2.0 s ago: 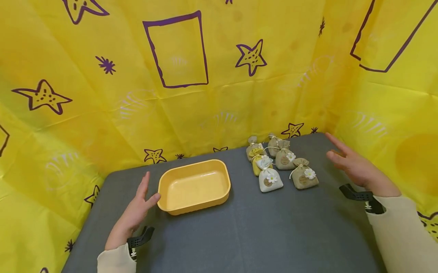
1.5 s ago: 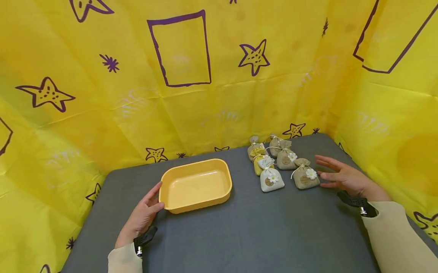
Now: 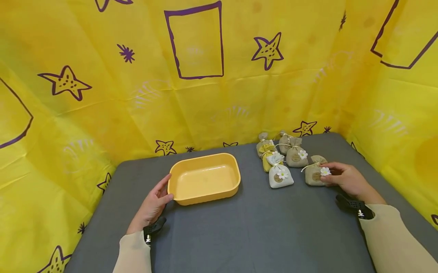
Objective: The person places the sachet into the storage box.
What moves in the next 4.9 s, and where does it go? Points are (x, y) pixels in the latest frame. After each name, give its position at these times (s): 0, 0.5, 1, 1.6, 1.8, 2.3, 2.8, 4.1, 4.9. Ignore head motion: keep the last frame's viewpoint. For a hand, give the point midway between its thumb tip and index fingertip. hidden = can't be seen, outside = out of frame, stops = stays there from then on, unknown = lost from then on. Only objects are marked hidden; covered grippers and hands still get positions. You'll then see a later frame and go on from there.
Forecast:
tan sachet with round white flower: (317, 174) (314, 164) (296, 150) (260, 139) (246, 139) (219, 154) (206, 166) (185, 174) (186, 174)
right hand: (321, 174) (317, 166) (299, 151) (263, 141) (249, 142) (220, 156) (204, 167) (185, 175) (189, 169)

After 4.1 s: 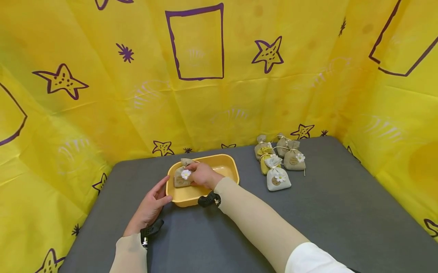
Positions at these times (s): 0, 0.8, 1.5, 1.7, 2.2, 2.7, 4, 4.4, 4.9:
right hand: (183, 177) (187, 171) (249, 177) (271, 183) (301, 191) (299, 179) (279, 177) (278, 180) (278, 181)

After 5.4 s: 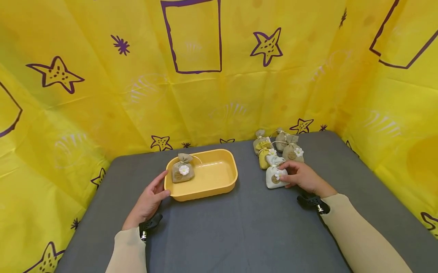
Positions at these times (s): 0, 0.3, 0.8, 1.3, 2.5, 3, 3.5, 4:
white sachet with flower: (276, 175) (276, 175) (277, 175) (277, 175) (274, 168) (257, 158) (227, 159) (208, 172)
right hand: (278, 176) (278, 176) (278, 176) (278, 176) (274, 170) (258, 160) (229, 162) (208, 174)

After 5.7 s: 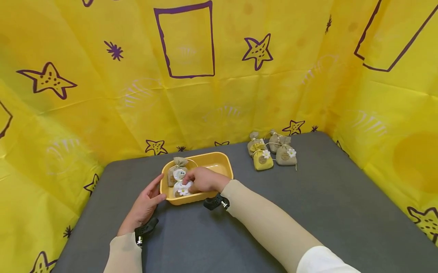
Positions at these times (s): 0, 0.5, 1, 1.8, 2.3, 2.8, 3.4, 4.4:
right hand: (183, 191) (179, 190) (194, 186) (279, 197) (318, 171) (312, 156) (292, 152) (287, 158)

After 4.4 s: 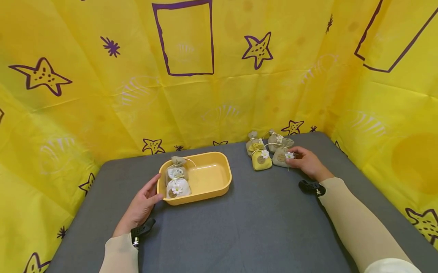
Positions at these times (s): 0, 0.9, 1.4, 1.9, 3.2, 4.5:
gray-beige sachet with white flower: (283, 155) (288, 157) (289, 165) (266, 185) (210, 166) (196, 168)
right hand: (286, 158) (289, 157) (291, 165) (268, 184) (210, 165) (194, 168)

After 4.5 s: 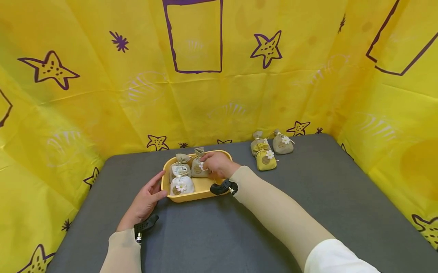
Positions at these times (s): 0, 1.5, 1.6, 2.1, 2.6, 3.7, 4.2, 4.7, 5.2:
yellow sachet with white flower: (266, 159) (266, 159) (266, 159) (266, 159) (266, 159) (265, 159) (266, 160) (266, 163) (263, 171)
right hand: (198, 166) (246, 165) (253, 169) (284, 179) (289, 169) (268, 157) (266, 161) (266, 166) (265, 175)

